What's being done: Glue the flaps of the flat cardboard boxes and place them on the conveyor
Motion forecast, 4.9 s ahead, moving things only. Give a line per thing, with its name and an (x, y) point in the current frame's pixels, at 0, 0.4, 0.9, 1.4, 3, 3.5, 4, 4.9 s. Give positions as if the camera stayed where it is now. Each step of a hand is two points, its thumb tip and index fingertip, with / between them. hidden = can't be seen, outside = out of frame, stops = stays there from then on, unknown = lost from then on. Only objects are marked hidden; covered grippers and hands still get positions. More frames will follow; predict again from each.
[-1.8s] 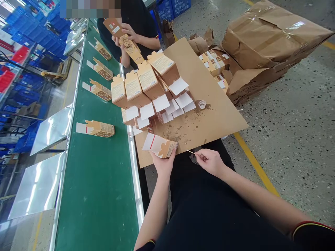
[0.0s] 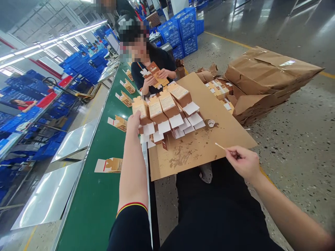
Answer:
thin glue stick: (222, 147) (216, 123) (195, 162) (191, 170) (211, 162) (227, 134) (217, 122) (191, 168)
tan printed carton: (149, 138) (152, 153) (168, 158) (173, 157) (122, 123) stops
tan printed carton: hidden (141, 122) (141, 122) (141, 122) (141, 122) (124, 135) (173, 156) (172, 156)
right hand: (225, 150)/(224, 154) (210, 121)/(219, 126) (201, 161)/(203, 166) (196, 170)/(198, 177) (215, 164)/(215, 169) (231, 137)/(231, 140) (218, 122)/(220, 126) (196, 170)/(199, 177)

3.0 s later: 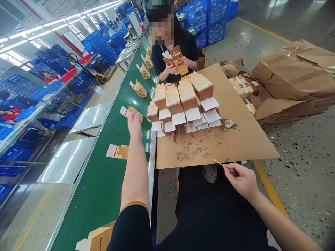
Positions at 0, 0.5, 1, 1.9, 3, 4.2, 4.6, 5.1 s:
thin glue stick: (219, 163) (244, 137) (233, 123) (196, 165) (217, 167) (239, 150) (232, 123) (201, 156)
tan printed carton: (153, 110) (136, 120) (181, 150) (180, 150) hidden (138, 143) stops
tan printed carton: (160, 96) (160, 96) (160, 96) (160, 96) (160, 96) hidden (170, 152) (176, 150)
left hand: (138, 114)/(137, 114) (140, 126)/(138, 125) (190, 160)/(181, 149) (191, 155)/(175, 147) unknown
right hand: (224, 166)/(223, 171) (248, 142)/(246, 145) (234, 123)/(236, 128) (202, 168)/(203, 176) (223, 170)/(222, 174) (243, 152)/(242, 156) (234, 123)/(234, 127) (208, 159)/(208, 164)

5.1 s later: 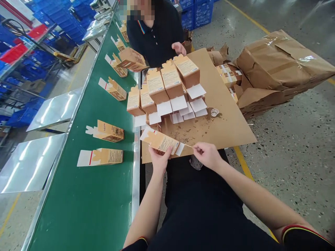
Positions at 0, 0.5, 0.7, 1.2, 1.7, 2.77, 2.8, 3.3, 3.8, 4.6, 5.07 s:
thin glue stick: (189, 146) (182, 157) (190, 158) (199, 157) (198, 150) (221, 117) (221, 116) (221, 114) (190, 148) (199, 164) (200, 159)
tan printed carton: (163, 142) (167, 142) (170, 144) (166, 147) (96, 178) (106, 123) stops
tan printed carton: hidden (139, 85) (139, 85) (139, 85) (139, 85) (99, 108) (101, 117) (162, 141) (169, 140) (174, 144) (101, 169)
left hand: (171, 146)/(157, 140) (177, 148)/(159, 144) (180, 149)/(162, 146) (173, 151)/(156, 150) (114, 173)/(85, 189) (106, 116)/(107, 112) (111, 123)/(112, 116) (171, 149)/(161, 139) (178, 146)/(163, 138) (184, 149)/(168, 145) (124, 160)/(96, 170)
right hand: (195, 148)/(195, 153) (188, 158)/(189, 165) (194, 160)/(194, 167) (204, 159)/(202, 163) (204, 152)/(203, 157) (225, 122)/(224, 123) (224, 120)/(223, 122) (219, 118)/(219, 121) (194, 151)/(194, 157) (203, 166)/(203, 172) (205, 161)/(204, 166)

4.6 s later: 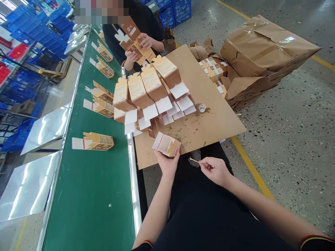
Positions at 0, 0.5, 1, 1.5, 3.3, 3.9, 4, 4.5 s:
thin glue stick: (195, 161) (195, 157) (205, 146) (212, 145) (192, 152) (207, 146) (205, 145) (218, 143)
tan printed carton: (168, 145) (95, 183) (90, 136) stops
tan printed carton: (121, 94) (121, 94) (121, 94) (119, 97) (167, 142) (123, 166) (102, 169) (93, 130)
left hand: (179, 148)/(163, 148) (120, 169)/(94, 184) (86, 175)/(71, 180) (121, 104)/(121, 110) (179, 147)/(163, 144) (151, 155)/(131, 157) (136, 153)/(115, 160) (125, 150)/(97, 156)
right hand: (199, 163)/(200, 169) (200, 157)/(200, 163) (209, 148)/(210, 152) (217, 149)/(216, 152) (196, 154)/(197, 160) (210, 148)/(210, 151) (208, 147)/(209, 150) (220, 145)/(220, 147)

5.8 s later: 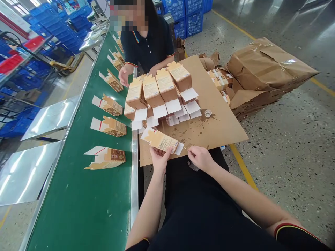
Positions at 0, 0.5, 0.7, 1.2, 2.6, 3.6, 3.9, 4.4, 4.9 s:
thin glue stick: (186, 149) (186, 156) (196, 155) (207, 154) (215, 123) (187, 147) (184, 153) (198, 156) (202, 154)
tan printed carton: (163, 141) (168, 141) (172, 145) (134, 160) (121, 134) stops
tan printed carton: (135, 93) (135, 93) (135, 93) (135, 93) hidden (166, 141) (167, 141) (173, 143) (108, 170)
left hand: (171, 148)/(158, 143) (178, 149)/(161, 146) (180, 152)/(164, 148) (143, 161)/(122, 169) unknown
right hand: (189, 151)/(191, 158) (189, 157)/(191, 163) (199, 158)/(200, 163) (209, 156)/(211, 160) (218, 126)/(218, 129) (190, 150)/(190, 155) (188, 155)/(190, 161) (200, 159)/(201, 165) (206, 156)/(206, 161)

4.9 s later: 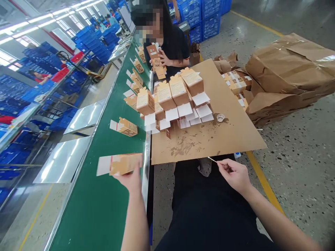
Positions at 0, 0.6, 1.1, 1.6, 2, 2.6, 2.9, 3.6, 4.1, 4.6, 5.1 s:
thin glue stick: (213, 160) (216, 155) (221, 153) (204, 155) (198, 156) (210, 161) (209, 161) (216, 159) (217, 150) (224, 118) (225, 119)
tan printed carton: (125, 164) (125, 129) stops
tan printed carton: (145, 102) (145, 102) (138, 99) (170, 143) (175, 142) (186, 145) (172, 152) (109, 158) stops
tan printed carton: hidden hidden hidden hidden (150, 98) (150, 98) (150, 98) (150, 98) (151, 97) (126, 122) (171, 147)
left hand: (142, 159)/(120, 163) (115, 149)/(101, 151) (135, 104)/(135, 106) (178, 148)/(168, 140) (184, 146)/(173, 141) (194, 153)/(181, 147) (183, 155)/(170, 150) (110, 159)/(96, 160) (157, 97)/(148, 103) (125, 128)/(130, 122) (176, 151)/(173, 142)
right hand: (217, 162)/(217, 168) (220, 158)/(220, 164) (226, 157)/(225, 162) (209, 158)/(208, 163) (200, 158)/(202, 164) (213, 164)/(213, 170) (214, 164)/(214, 169) (219, 161)/(221, 166) (221, 154)/(221, 157) (226, 118)/(229, 120) (226, 123)/(226, 126)

